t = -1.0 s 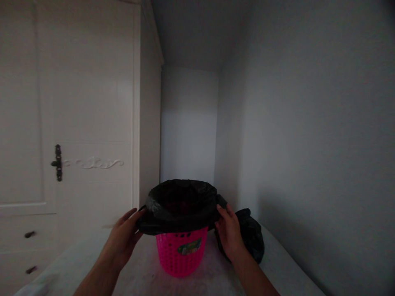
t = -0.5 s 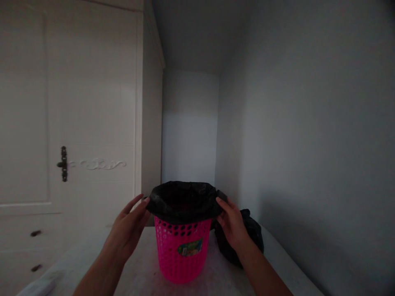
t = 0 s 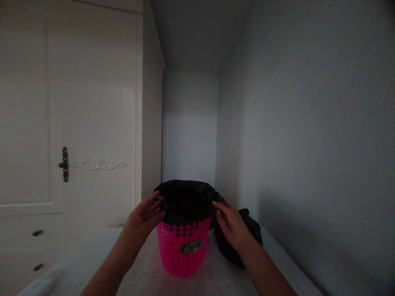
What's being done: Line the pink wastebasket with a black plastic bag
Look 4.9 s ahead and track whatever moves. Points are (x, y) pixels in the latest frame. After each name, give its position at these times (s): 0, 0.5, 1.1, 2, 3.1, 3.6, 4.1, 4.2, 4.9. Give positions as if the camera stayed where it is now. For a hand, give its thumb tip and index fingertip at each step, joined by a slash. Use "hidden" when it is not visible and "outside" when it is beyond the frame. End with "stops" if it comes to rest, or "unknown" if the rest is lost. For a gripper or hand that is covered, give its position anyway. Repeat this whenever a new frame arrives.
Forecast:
large black plastic bag: (185, 201) (185, 202) (179, 199) (130, 174) (104, 246) (86, 264) stops
small black plastic bag with handles: (242, 238) (242, 238) (242, 238) (242, 238) (240, 243) (241, 186) (186, 172) (181, 177) (194, 206)
left hand: (165, 211)/(159, 192) (166, 221)/(163, 210) (159, 191)/(154, 189) (129, 176)/(133, 162) (131, 223)/(129, 228) (161, 202)/(157, 193) (159, 178)/(163, 174) (160, 168)/(163, 163) (183, 183)/(187, 183)
right hand: (211, 202)/(216, 199) (213, 191)/(217, 184) (202, 178)/(191, 171) (164, 163)/(157, 149) (243, 227)/(235, 224) (254, 163)/(252, 162) unknown

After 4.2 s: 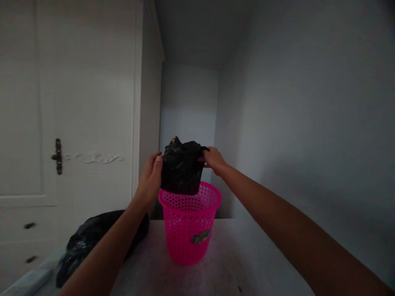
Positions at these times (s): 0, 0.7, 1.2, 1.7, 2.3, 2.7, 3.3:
small black plastic bag with handles: (182, 167) (194, 197) (194, 196) (195, 192) (196, 191) (196, 185) (187, 199)
left hand: (161, 159)/(163, 155) (183, 175)/(186, 176) (185, 180)/(188, 177) (182, 173)/(184, 175) (174, 185)/(182, 180) (172, 172)/(170, 169) (150, 184)/(157, 178)
right hand: (201, 150)/(200, 152) (207, 186)/(208, 185) (213, 186)/(214, 183) (212, 184)/(215, 181) (212, 185)/(210, 181) (228, 175)/(227, 170) (254, 171)/(244, 167)

